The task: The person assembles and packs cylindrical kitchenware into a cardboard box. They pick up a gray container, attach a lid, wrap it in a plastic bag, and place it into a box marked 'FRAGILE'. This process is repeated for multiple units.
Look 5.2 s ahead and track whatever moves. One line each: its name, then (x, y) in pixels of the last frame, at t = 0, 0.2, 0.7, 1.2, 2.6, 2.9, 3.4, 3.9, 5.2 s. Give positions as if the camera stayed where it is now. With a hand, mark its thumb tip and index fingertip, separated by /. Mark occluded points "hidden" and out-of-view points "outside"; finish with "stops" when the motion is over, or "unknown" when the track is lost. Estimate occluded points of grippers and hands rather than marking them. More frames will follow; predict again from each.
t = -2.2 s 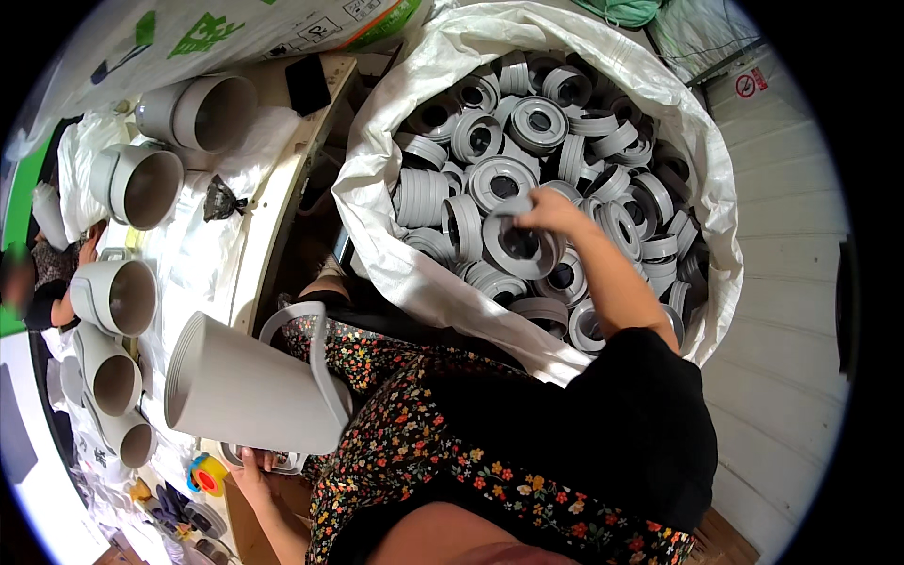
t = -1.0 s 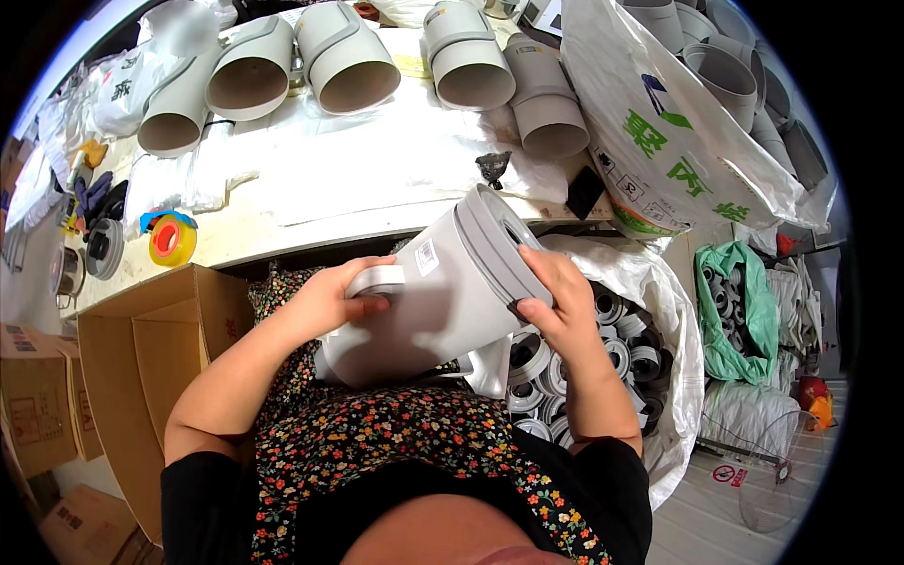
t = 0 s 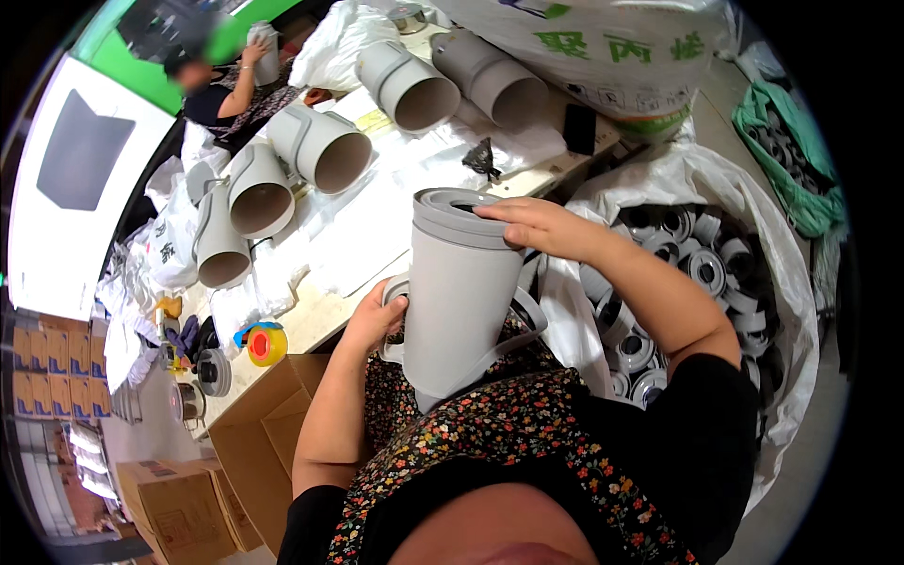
gray thermos body: (459, 304) (440, 294) (440, 321) (423, 302) (451, 331) (451, 331) (415, 288) (324, 358) hidden
gray round base lid: (466, 216) (435, 209) (483, 235) (429, 236) (505, 278) (505, 278) (374, 208) (289, 282) hidden
clear plastic bag: hidden hidden hidden (371, 240) (410, 211) (489, 205) (411, 269) (360, 317) hidden
left hand: (408, 298)/(407, 281) (458, 356)/(437, 307) (340, 320)/(359, 285) (367, 317)/(374, 281) (369, 238)/(372, 229) (399, 252)/(406, 240) (377, 365)/(377, 359) (316, 369)/(295, 360) (332, 433)/(330, 426)
right hand: (502, 232)/(479, 211) (459, 218)/(446, 202) (492, 178)/(486, 225) (382, 230)/(377, 224) (441, 180)/(436, 184) (567, 193)/(543, 207) (498, 321)/(492, 314) (429, 395)/(408, 396) (325, 112)/(334, 96)

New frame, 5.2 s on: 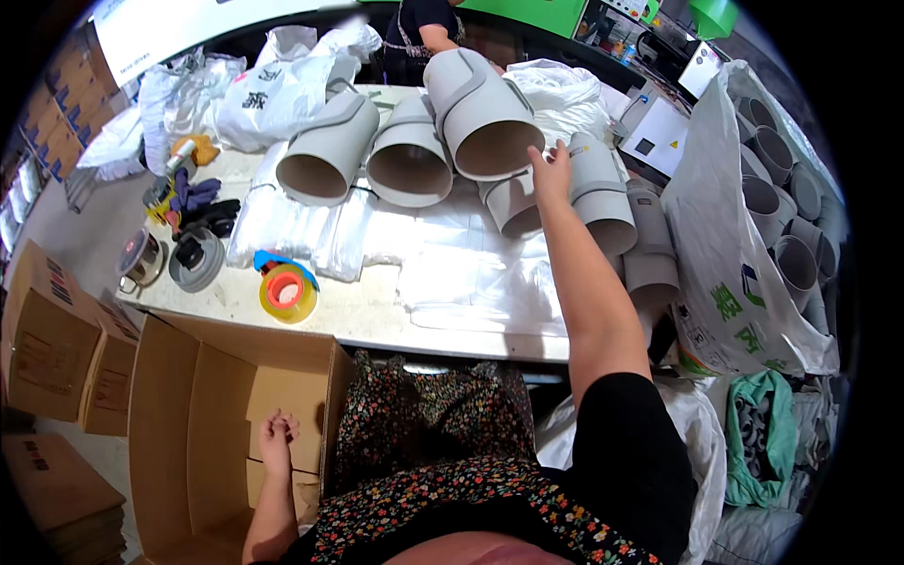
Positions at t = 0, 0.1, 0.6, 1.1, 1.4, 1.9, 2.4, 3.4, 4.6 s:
gray thermos body: (480, 116) (462, 116) (538, 442) (417, 326) (408, 315) (525, 388) (563, 423) (535, 419) (532, 428)
gray cup cap: hidden hidden hidden hidden (427, 432) (431, 483) (435, 469) (425, 465) (418, 462)
gray round base lid: hidden hidden hidden hidden hidden (563, 471) (664, 388) (639, 530) (616, 402)
left hand: (279, 422)/(280, 413) (269, 387)/(269, 376) (505, 426)/(508, 369) (332, 346)/(347, 352) (297, 341)/(317, 346) (465, 404)/(464, 381) (511, 441)/(507, 425) (495, 435)/(498, 410) (481, 439)/(484, 405)
right hand: (531, 155)/(544, 148) (510, 144)/(506, 143) (574, 395)/(574, 382) (777, 328)/(780, 317) (483, 483)/(485, 479) (580, 475)/(571, 477) (701, 438)/(694, 400) (682, 484)/(692, 457) (626, 454)/(644, 414)

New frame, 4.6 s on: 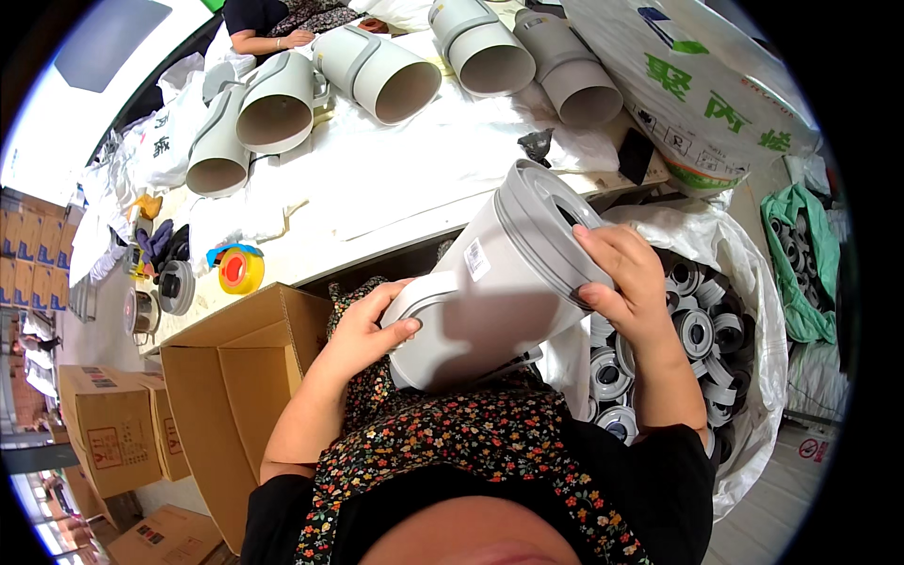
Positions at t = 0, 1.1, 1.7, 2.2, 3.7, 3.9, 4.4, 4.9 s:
gray thermos body: (473, 297) (441, 312) (463, 296) (480, 301) (287, 367) (253, 446) (392, 451) (376, 466)
gray cup cap: (403, 371) (389, 381) (403, 372) (412, 365) (332, 442) (298, 525) hidden hidden
gray round base lid: (554, 233) (502, 244) (524, 231) (550, 216) (255, 277) (220, 372) hidden hidden
clear plastic bag: hidden hidden (392, 179) (393, 172) (294, 341) (250, 439) (392, 449) (374, 459)
left hand: (416, 325)/(416, 289) (327, 285)/(332, 270) (394, 272)/(417, 259) (456, 198)/(435, 194) (265, 328)/(251, 320) (232, 455)/(223, 446) (360, 438)/(364, 442) (336, 416)/(330, 408)
right hand: (579, 296)/(579, 233) (554, 335)/(516, 270) (406, 169)/(405, 170) (449, 157)/(441, 172) (422, 302)/(403, 286) (412, 295)/(405, 288) (478, 309)/(476, 301) (460, 107)/(459, 110)

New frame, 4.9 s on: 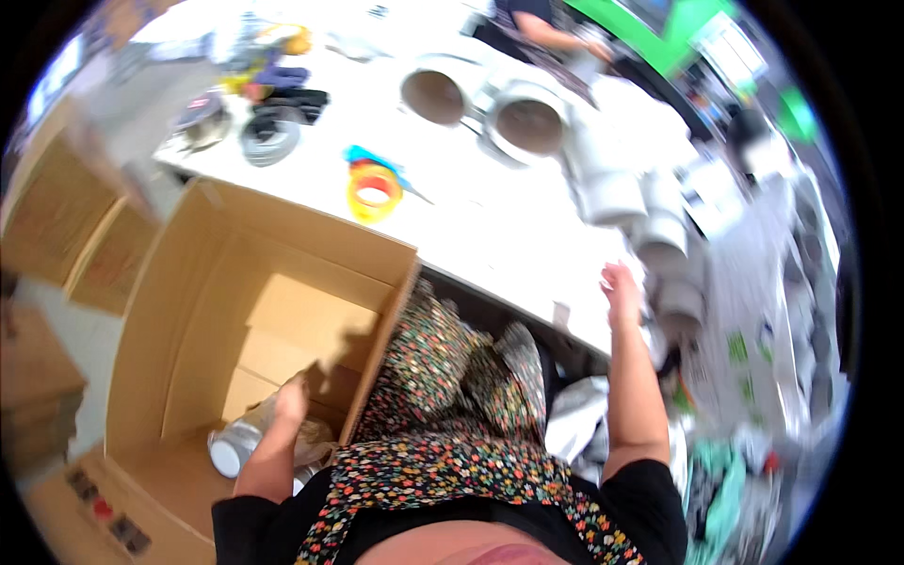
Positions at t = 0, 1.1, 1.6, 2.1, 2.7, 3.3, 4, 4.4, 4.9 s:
gray thermos body: (605, 169) (479, 354) (438, 314) (484, 327) (554, 431) (536, 424) (532, 399) (537, 405) (548, 432)
gray cup cap: hidden hidden (688, 441) (459, 448) hidden hidden (463, 466) (465, 465) (473, 472)
gray round base lid: hidden hidden hidden (580, 461) (644, 456) (626, 428) (616, 365) (615, 374) (619, 411)
left hand: (305, 385)/(304, 373) (447, 350)/(442, 345) (379, 302)/(388, 317) (445, 370)/(454, 332) (495, 451)/(528, 416) (487, 434)/(499, 407) (483, 385)/(487, 371) (481, 392)/(488, 378) (494, 418)/(502, 403)
right hand: (619, 264)/(612, 260) (750, 359)/(757, 349) (682, 446)/(698, 416) (554, 475)/(579, 470) (634, 487)/(654, 471) (619, 473)/(639, 446) (699, 408)/(688, 362) (707, 394)/(698, 360) (718, 378)/(691, 351)

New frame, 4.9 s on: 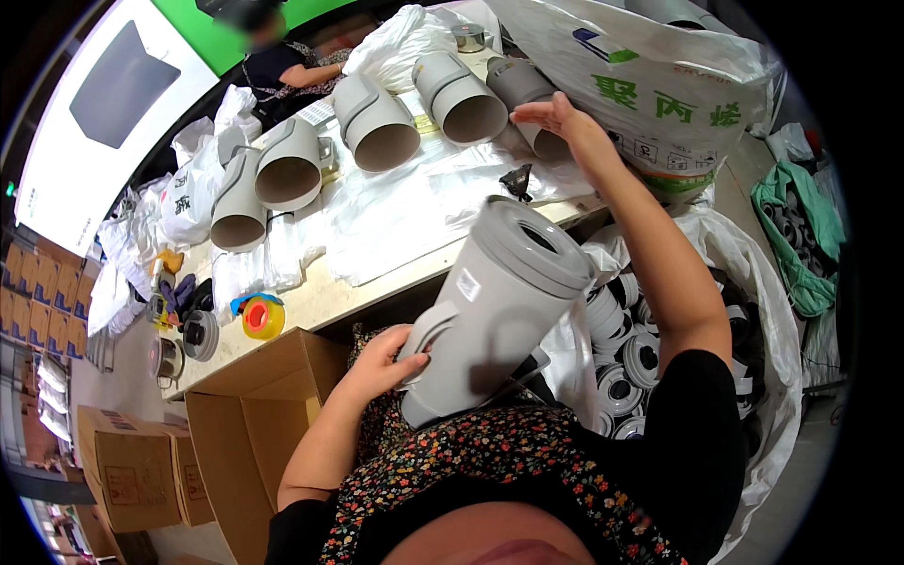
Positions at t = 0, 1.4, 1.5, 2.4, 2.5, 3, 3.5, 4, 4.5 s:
gray thermos body: (487, 325) (449, 326) (472, 326) (450, 325) (449, 324) (450, 319) (452, 315) (453, 300) (355, 332)
gray cup cap: (421, 410) (391, 394) (401, 381) (394, 378) (395, 383) (395, 382) (400, 371) (378, 407) (355, 443)
gray round base lid: (533, 247) (538, 255) (566, 274) (537, 270) (531, 269) (527, 268) (520, 260) (463, 232) (335, 240)
clear plastic bag: hidden hidden hidden (394, 231) (382, 233) (382, 230) (447, 206) (437, 272) (356, 331)
left hand: (425, 357)/(426, 341) (412, 313)/(434, 291) (430, 319)/(443, 297) (412, 320)/(428, 306) (412, 321)/(427, 305) (405, 316)/(411, 302) (410, 237)/(397, 242) (388, 371)/(388, 368) (336, 345)/(312, 331)
right hand: (540, 121)/(510, 139) (555, 194)/(549, 229) (518, 148)/(517, 185) (407, 234)/(409, 228) (405, 238)/(406, 230) (410, 239)/(412, 250) (499, 190)/(487, 203) (517, 337)/(518, 313) (435, 406)/(416, 405)

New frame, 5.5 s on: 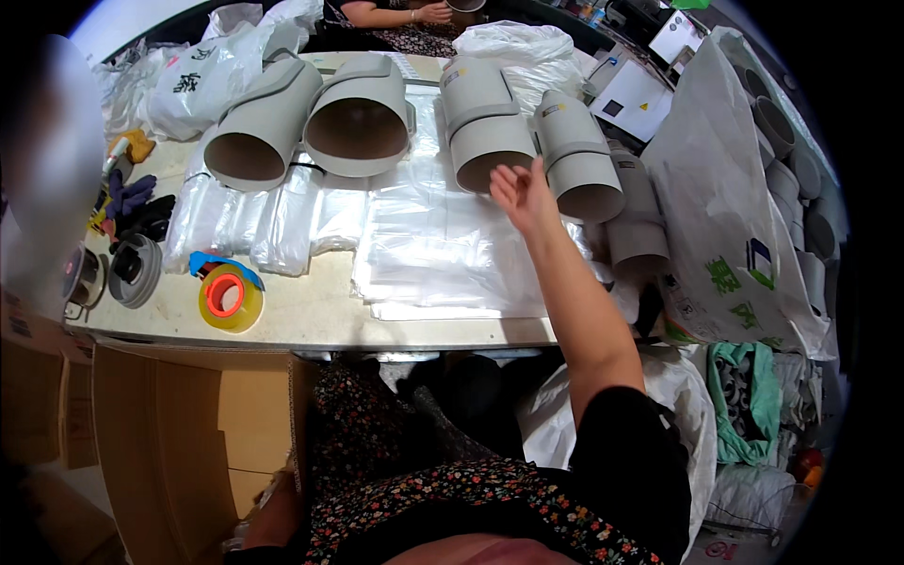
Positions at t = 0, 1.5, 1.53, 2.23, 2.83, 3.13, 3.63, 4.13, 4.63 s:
gray thermos body: (486, 124) (382, 314) (372, 303) (415, 359) (484, 409) (486, 405) (504, 412) (486, 413) (458, 366)
gray cup cap: hidden (626, 459) (592, 473) (511, 496) (447, 506) (421, 502) (434, 508) (446, 513) (450, 497)
gray round base lid: hidden hidden hidden (575, 463) (635, 418) (623, 418) (640, 431) (616, 436) (580, 324)
left hand: (308, 437)/(313, 435) (345, 363)/(360, 367) (342, 360)/(359, 360) (425, 447)/(408, 410) (485, 467)/(483, 432) (471, 448)/(466, 419) (491, 472)/(494, 446) (498, 469)/(501, 440) (469, 414)/(466, 389)
right hand: (531, 162)/(511, 165) (606, 492)/(655, 457) (577, 502)/(621, 479) (584, 480)/(572, 478) (634, 467)/(647, 423) (627, 461)/(634, 419) (691, 347)/(660, 341) (634, 354)/(588, 360) (681, 367)/(662, 332)

